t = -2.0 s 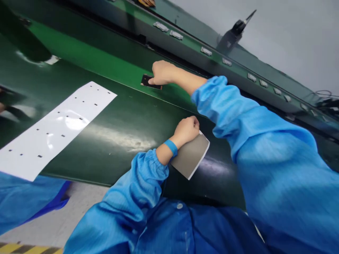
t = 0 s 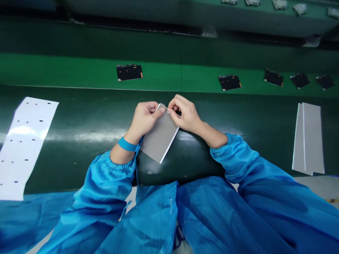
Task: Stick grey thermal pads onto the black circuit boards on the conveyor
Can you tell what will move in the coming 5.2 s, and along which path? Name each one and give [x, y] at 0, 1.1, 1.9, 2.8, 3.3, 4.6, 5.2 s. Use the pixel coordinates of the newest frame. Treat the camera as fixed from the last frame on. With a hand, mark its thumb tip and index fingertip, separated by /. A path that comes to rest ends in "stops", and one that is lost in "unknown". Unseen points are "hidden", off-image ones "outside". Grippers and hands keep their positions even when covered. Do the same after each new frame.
grey thermal pad sheet: [160, 135] [162, 136] [163, 136] [160, 137] [160, 137] [169, 144] [167, 143]
small grey thermal pad: [166, 108] [175, 101] [175, 105] [173, 104] [173, 103] hidden hidden
left hand: [166, 110]/[158, 116] [167, 112]/[162, 117] [169, 113]/[163, 119] [166, 112]/[163, 118] [166, 113]/[163, 118] [173, 114]/[173, 105] [173, 120]/[171, 121]
right hand: [168, 110]/[172, 112] [170, 96]/[176, 95] [172, 106]/[181, 98] [171, 101]/[178, 96] [171, 100]/[179, 95] [52, 79]/[41, 72] [68, 79]/[56, 74]

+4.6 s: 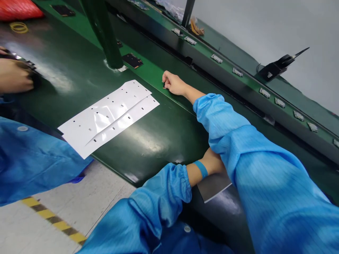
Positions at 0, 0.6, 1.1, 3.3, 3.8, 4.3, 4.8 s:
grey thermal pad sheet: [213, 183] [215, 182] [216, 181] hidden hidden [215, 175] [220, 168]
left hand: [235, 162]/[235, 155] [232, 167]/[232, 166] [234, 166]/[228, 164] unknown
right hand: [163, 87]/[164, 82] [170, 92]/[170, 87] [177, 95]/[175, 92] [159, 88]/[159, 87] [165, 91]/[164, 91] [178, 97]/[184, 92] [241, 160]/[237, 159]

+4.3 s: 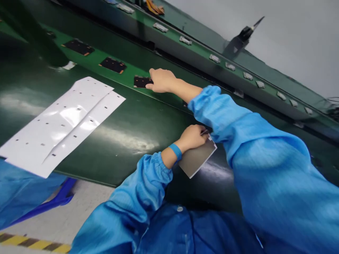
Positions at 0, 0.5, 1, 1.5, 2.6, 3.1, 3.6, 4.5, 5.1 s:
grey thermal pad sheet: [197, 156] [199, 149] [202, 149] [200, 148] [200, 150] [198, 153] [195, 156] stops
small grey thermal pad: hidden hidden hidden hidden [214, 136] [217, 124] hidden hidden hidden
left hand: [206, 137]/[205, 139] [211, 131]/[204, 134] [216, 136]/[204, 136] [214, 135]/[203, 137] [213, 137]/[203, 138] [212, 138]/[204, 139] [209, 138]/[207, 137] [209, 138]/[208, 136] [212, 140]/[208, 138]
right hand: [147, 89]/[152, 82] [216, 137]/[213, 137] [213, 136]/[210, 132] [216, 138]/[216, 140] [215, 139]/[216, 139] [217, 122]/[223, 119] [156, 88]/[159, 80] [165, 94]/[165, 86] [141, 77]/[152, 79]

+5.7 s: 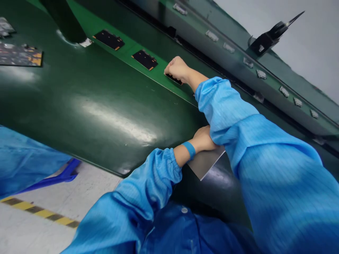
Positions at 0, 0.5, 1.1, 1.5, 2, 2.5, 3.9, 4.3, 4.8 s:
grey thermal pad sheet: [204, 159] [205, 158] [205, 157] [205, 156] [208, 151] [210, 149] [208, 152] [206, 154] [206, 154]
small grey thermal pad: hidden hidden hidden hidden hidden [224, 135] [221, 111] hidden hidden
right hand: [163, 74]/[168, 72] [169, 78]/[175, 75] [178, 82]/[182, 81] [181, 88]/[186, 84] [227, 126]/[228, 130] [225, 137]/[223, 140] [217, 109]/[226, 104] [188, 92]/[193, 84] [194, 97]/[199, 88]

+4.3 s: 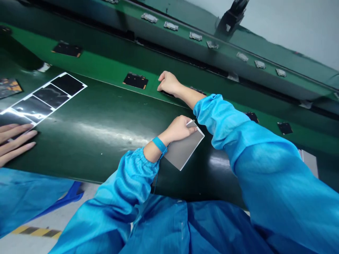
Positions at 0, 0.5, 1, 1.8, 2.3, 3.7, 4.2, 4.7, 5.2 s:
grey thermal pad sheet: [184, 146] [185, 146] [184, 146] [185, 148] [184, 147] [188, 142] [187, 144] [189, 141] [189, 141]
small grey thermal pad: hidden hidden hidden hidden hidden hidden [196, 121] [201, 116] [202, 114]
right hand: [159, 90]/[160, 81] [166, 93]/[167, 84] [172, 96]/[172, 85] [148, 94]/[155, 91] [157, 96]/[160, 94] [200, 122]/[197, 122] [197, 123]/[198, 125] [200, 124]/[201, 118] [201, 124]/[203, 116]

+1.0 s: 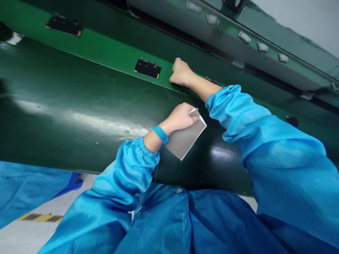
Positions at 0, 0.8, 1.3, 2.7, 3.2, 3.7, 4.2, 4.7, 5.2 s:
grey thermal pad sheet: [185, 136] [185, 138] [185, 137] [189, 132] [189, 134] [191, 130] [191, 131] [186, 133] [187, 137]
small grey thermal pad: hidden hidden hidden hidden [199, 110] [204, 104] [206, 102] [191, 65] hidden
left hand: [199, 118]/[192, 121] [199, 118]/[195, 122] [199, 118]/[194, 122] [202, 114]/[193, 118] [203, 117]/[194, 121] [205, 111]/[192, 118] [203, 113]/[193, 119] [202, 114]/[194, 119] [200, 116]/[191, 124]
right hand: [172, 83]/[172, 70] [146, 78]/[153, 75] [156, 81]/[159, 79] [202, 111]/[199, 111] [200, 111]/[200, 115] [203, 113]/[204, 107] [203, 113]/[206, 105] [190, 78]/[195, 69] [148, 65]/[147, 55]

